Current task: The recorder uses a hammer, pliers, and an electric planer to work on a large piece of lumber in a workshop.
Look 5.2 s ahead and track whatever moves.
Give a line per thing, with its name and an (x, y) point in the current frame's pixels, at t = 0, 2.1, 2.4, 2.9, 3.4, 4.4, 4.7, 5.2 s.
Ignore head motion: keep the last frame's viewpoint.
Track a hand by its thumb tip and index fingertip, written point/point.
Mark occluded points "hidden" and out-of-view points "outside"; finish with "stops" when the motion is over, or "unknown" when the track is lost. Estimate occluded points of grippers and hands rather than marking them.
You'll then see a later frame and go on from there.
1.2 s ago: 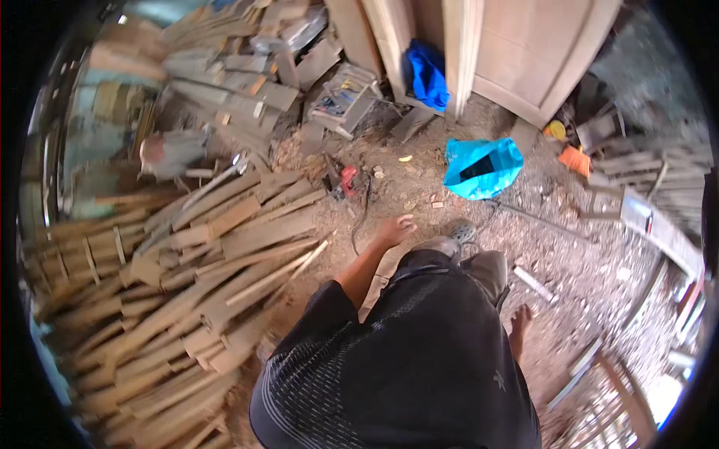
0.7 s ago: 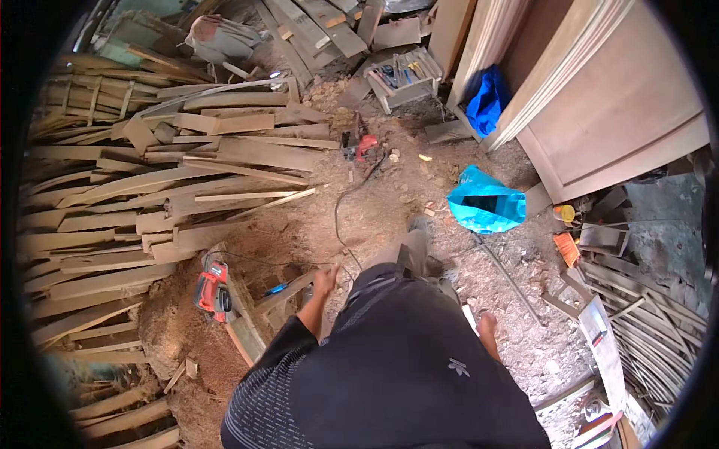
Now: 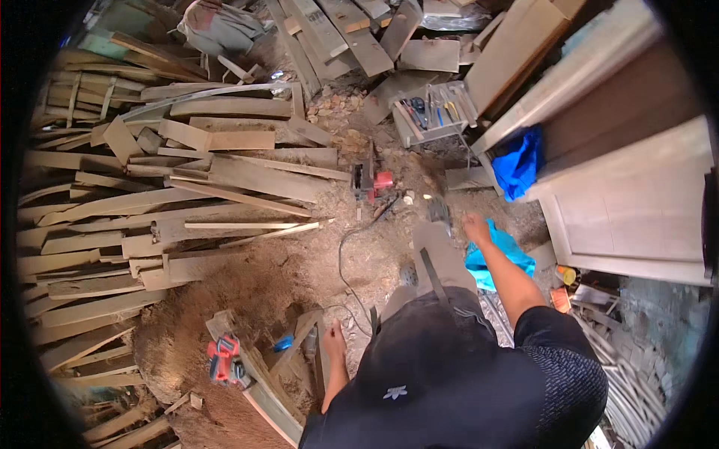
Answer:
claw hammer with wooden handle: (408, 119) (388, 198) (338, 301) (297, 378) (299, 403) (296, 414) (288, 422) (281, 435)
black and orange screwdriver: hidden (473, 341) (450, 365) outside outside stops
left hand: (337, 321)/(340, 330) (469, 339)/(472, 336) (443, 362)/(451, 358) outside/(341, 448) outside outside stops
right hand: (462, 218)/(465, 217) (388, 195)/(394, 193) (344, 291)/(346, 284) (305, 369)/(305, 359) (306, 398)/(311, 398) (302, 414)/(309, 414) (293, 423)/(301, 420) (285, 436)/(288, 428)

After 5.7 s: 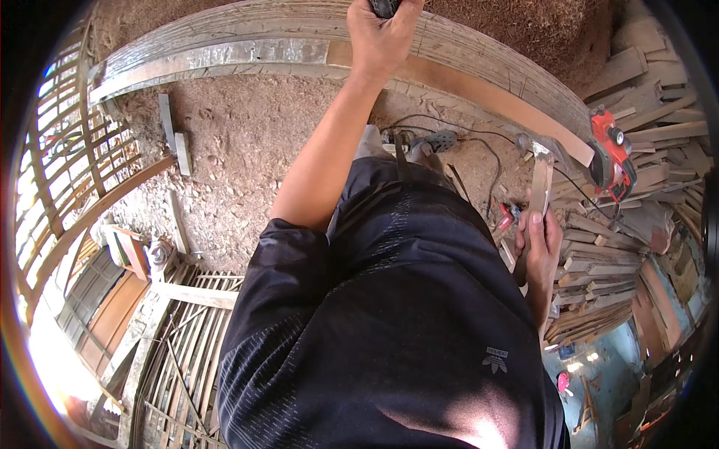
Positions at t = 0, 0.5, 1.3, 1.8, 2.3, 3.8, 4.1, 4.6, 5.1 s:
claw hammer with wooden handle: (540, 189) (534, 28) (594, 113) (569, 97) (513, 67) (501, 61) stops
black and orange screwdriver: (384, 9) (395, 6) (401, 4) hidden hidden hidden hidden hidden (390, 49)
left hand: outside/(399, 5) outside/(411, 4) outside outside outside outside outside outside outside
right hand: (536, 211)/(526, 195) (546, 53)/(527, 44) outside (539, 4)/(530, 19) (510, 70)/(500, 75) (497, 70)/(493, 78) stops

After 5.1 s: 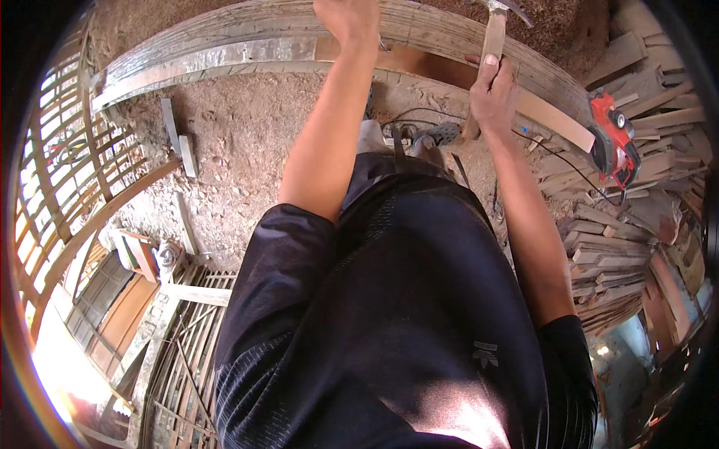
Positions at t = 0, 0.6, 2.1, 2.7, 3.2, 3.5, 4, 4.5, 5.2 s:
claw hammer with wooden handle: (492, 49) (486, 17) outside (507, 38) (503, 38) (498, 37) stops
black and orange screwdriver: (380, 40) (305, 35) (324, 26) (336, 37) (340, 40) (346, 40) (332, 42) (344, 44) (359, 37)
left hand: outside (308, 10)/(300, 12) (319, 3)/(332, 13) (323, 12)/(299, 19) (347, 48)/(330, 36) (354, 50)/(336, 35) (336, 54)/(324, 39) (349, 53)/(334, 45) (333, 34)/(336, 17)
right hand: (488, 56)/(489, 67) (483, 27)/(478, 36) outside (506, 50)/(503, 64) (503, 52)/(498, 66) stops

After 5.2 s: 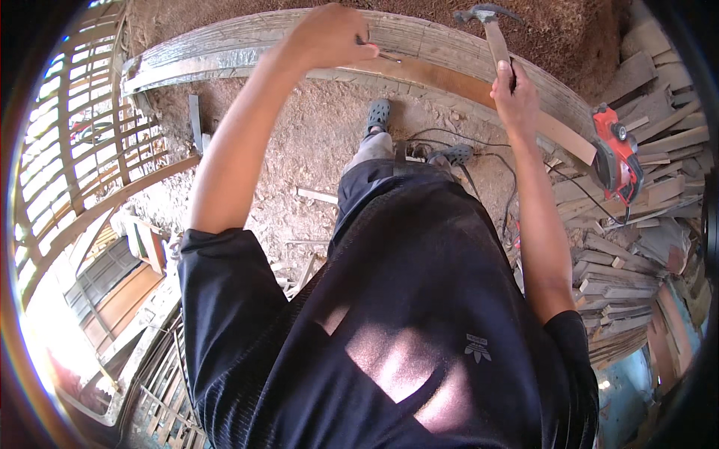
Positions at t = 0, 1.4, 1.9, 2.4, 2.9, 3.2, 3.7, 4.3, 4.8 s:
claw hammer with wooden handle: (499, 51) (511, 72) (512, 272) (535, 321) (534, 315) (536, 298) (530, 291) stops
black and orange screwdriver: (372, 49) (290, 23) (529, 193) (516, 291) (519, 302) (521, 298) (525, 294) stops
left hand: (349, 46)/(352, 31) (311, 28)/(295, 29) (532, 208)/(535, 196) (511, 305)/(526, 299) (536, 276)/(546, 262) (526, 191)/(522, 177) (502, 249)/(499, 235) (516, 259)/(512, 244) (507, 266)/(503, 252)
right hand: (500, 64)/(498, 76) (514, 93)/(507, 102) (496, 264)/(498, 257) (531, 310)/(526, 310) (530, 306)/(526, 310) (532, 290)/(531, 295) (528, 283)/(527, 289) (520, 289)/(517, 294) (512, 295)/(512, 298)

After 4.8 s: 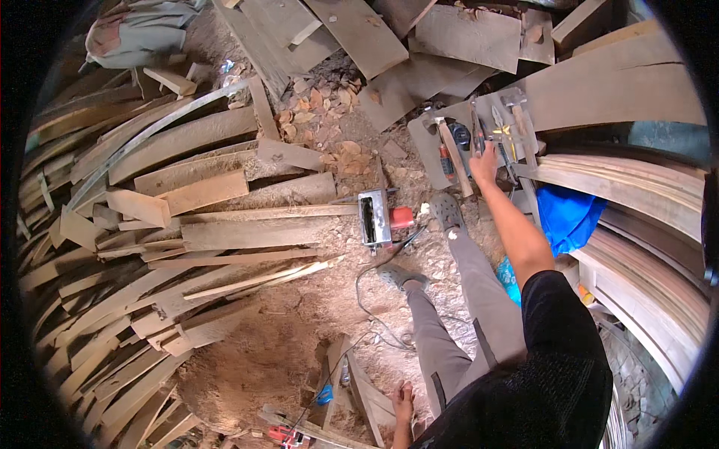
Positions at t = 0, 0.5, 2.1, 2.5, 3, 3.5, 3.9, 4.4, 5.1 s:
pincer pliers with black and orange handles: (477, 132) (504, 209) outside outside outside outside stops
left hand: (408, 385)/(402, 380) (418, 385)/(413, 380) outside outside outside stops
right hand: (478, 153)/(484, 142) (503, 233)/(504, 218) outside outside outside outside stops

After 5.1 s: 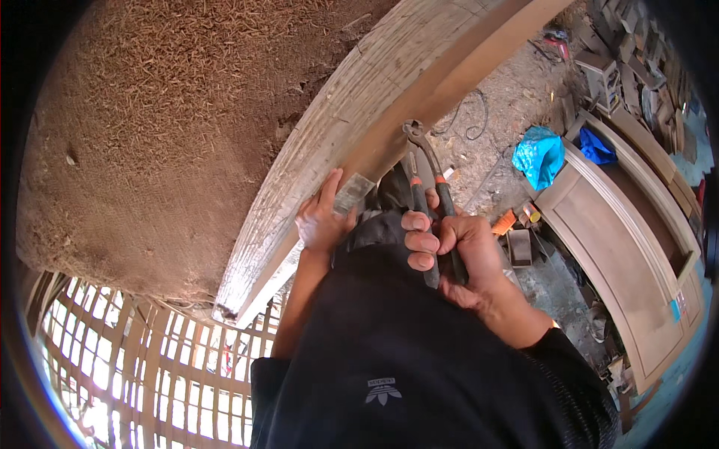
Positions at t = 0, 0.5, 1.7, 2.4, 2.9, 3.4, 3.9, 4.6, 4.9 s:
pincer pliers with black and orange handles: (427, 181) (419, 183) (429, 169) (443, 212) (431, 188) (432, 162) (432, 155) (433, 169) (448, 205)
right hand: (443, 246)/(421, 185) (447, 247)/(402, 194) (441, 244)/(428, 182) (450, 278)/(435, 232) (471, 260)/(423, 209) (485, 223)/(423, 173) (469, 216)/(434, 162) (458, 240)/(442, 188) (472, 270)/(450, 229)

